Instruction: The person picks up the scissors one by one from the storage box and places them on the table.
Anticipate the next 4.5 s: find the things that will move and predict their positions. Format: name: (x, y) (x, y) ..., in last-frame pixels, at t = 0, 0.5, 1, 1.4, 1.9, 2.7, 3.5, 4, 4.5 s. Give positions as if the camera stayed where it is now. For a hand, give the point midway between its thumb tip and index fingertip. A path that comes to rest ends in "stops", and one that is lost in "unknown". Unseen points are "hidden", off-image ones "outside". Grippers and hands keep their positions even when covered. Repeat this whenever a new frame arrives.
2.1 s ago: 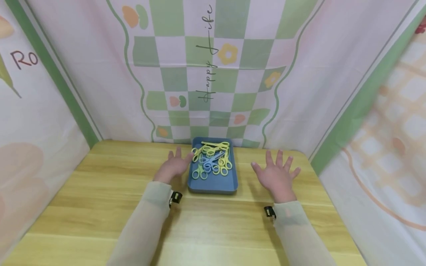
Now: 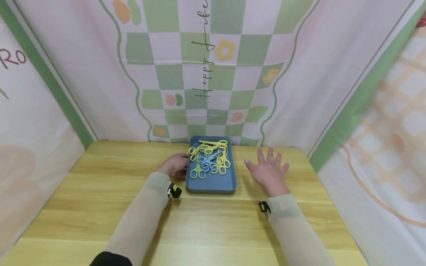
light blue scissors: (211, 158) (211, 158) (211, 158) (211, 158) (207, 161) (206, 164) (207, 166) (210, 167) (212, 167)
right hand: (262, 153) (254, 147) (242, 141) (233, 143) (221, 155) (216, 162) (218, 163) (220, 163) (223, 162)

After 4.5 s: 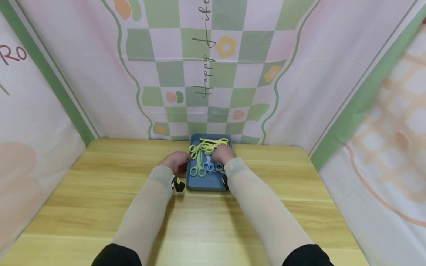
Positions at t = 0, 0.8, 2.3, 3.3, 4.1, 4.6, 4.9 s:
light blue scissors: (213, 165) (216, 165) (218, 165) (221, 161) (246, 164) (256, 178) (267, 183)
right hand: (224, 160) (226, 161) (227, 161) (230, 157) (254, 160) (264, 174) (275, 180)

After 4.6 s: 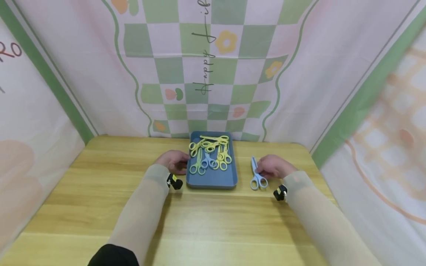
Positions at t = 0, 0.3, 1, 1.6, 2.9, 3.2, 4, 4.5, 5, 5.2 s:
light blue scissors: (257, 177) (268, 182) (290, 185) (293, 186) (297, 192) stops
right hand: (265, 172) (276, 178) (298, 182) (303, 182) (307, 189) (307, 188) (308, 188) (297, 172) (268, 147) (258, 143)

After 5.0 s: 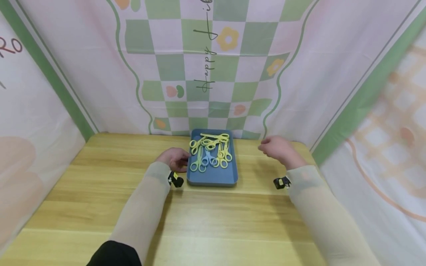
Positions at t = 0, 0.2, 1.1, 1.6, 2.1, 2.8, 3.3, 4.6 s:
light blue scissors: (208, 156) (208, 156) (208, 156) (208, 156) (208, 156) (208, 162) (210, 166) (208, 172)
right hand: (269, 145) (259, 141) (226, 145) (219, 148) (215, 149) (216, 157) (217, 157) (216, 169)

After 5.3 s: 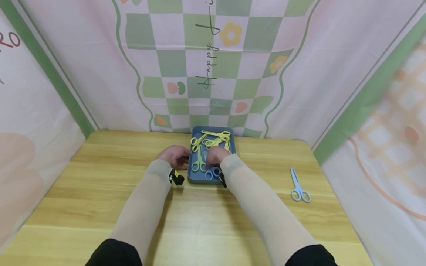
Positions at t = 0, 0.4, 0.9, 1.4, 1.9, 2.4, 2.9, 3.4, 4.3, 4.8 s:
light blue scissors: (211, 169) (212, 167) (212, 166) (214, 163) (217, 161) (222, 157) (231, 153) (245, 154) (274, 168) (275, 173)
right hand: (218, 166) (220, 160) (221, 163) (222, 159) (225, 156) (230, 153) (239, 150) (253, 151) (280, 165) (282, 171)

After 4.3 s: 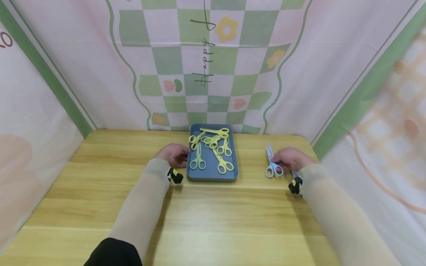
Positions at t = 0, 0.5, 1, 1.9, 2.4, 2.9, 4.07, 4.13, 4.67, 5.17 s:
light blue scissors: (273, 165) (275, 169) (274, 174) (274, 180) (275, 181) (277, 182) stops
right hand: (279, 162) (282, 167) (281, 172) (284, 177) (285, 178) (288, 180) (290, 179) (290, 179) (290, 174) (283, 164)

